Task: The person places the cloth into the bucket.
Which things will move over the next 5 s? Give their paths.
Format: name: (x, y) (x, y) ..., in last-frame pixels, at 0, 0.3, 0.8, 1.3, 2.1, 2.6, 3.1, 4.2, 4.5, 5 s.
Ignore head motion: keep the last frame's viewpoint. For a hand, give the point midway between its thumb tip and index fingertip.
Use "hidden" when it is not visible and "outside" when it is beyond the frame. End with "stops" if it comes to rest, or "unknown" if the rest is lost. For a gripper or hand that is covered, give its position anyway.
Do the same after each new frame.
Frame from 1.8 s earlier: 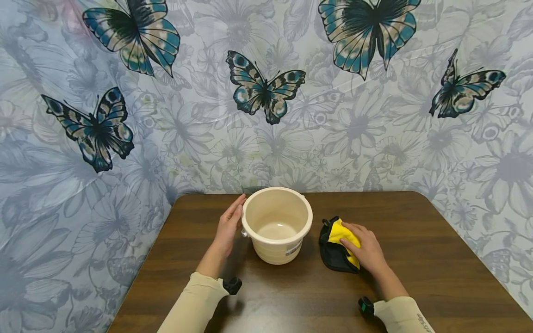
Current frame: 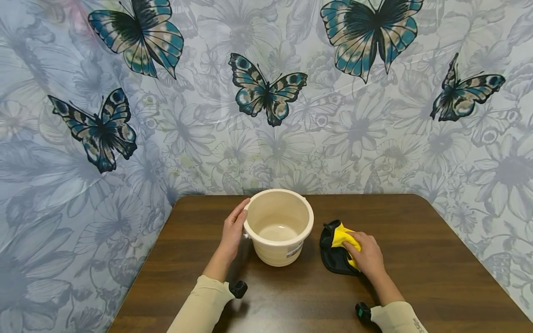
yellow and black cloth: (340, 247) (341, 247) (342, 245) (345, 236) (345, 222) (344, 213) (342, 203) (312, 192) (300, 194) (287, 205)
right hand: (346, 239) (347, 238) (350, 230) (353, 220) (357, 205) (356, 197) (355, 186) (321, 171) (309, 175) (294, 185)

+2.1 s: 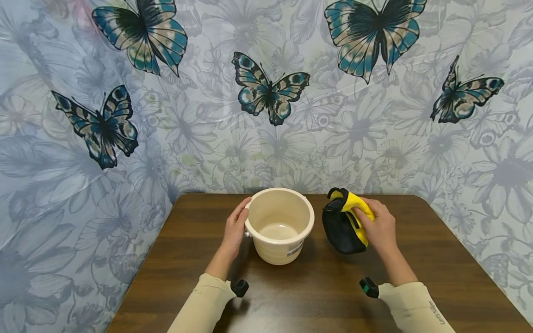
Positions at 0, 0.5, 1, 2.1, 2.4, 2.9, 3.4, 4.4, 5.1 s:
yellow and black cloth: (346, 221) (345, 213) (343, 203) (314, 191) (302, 193) (289, 203) (284, 207) (276, 213) (276, 227)
right hand: (358, 204) (357, 196) (357, 186) (324, 170) (311, 174) (296, 184) (289, 187) (280, 197) (285, 202)

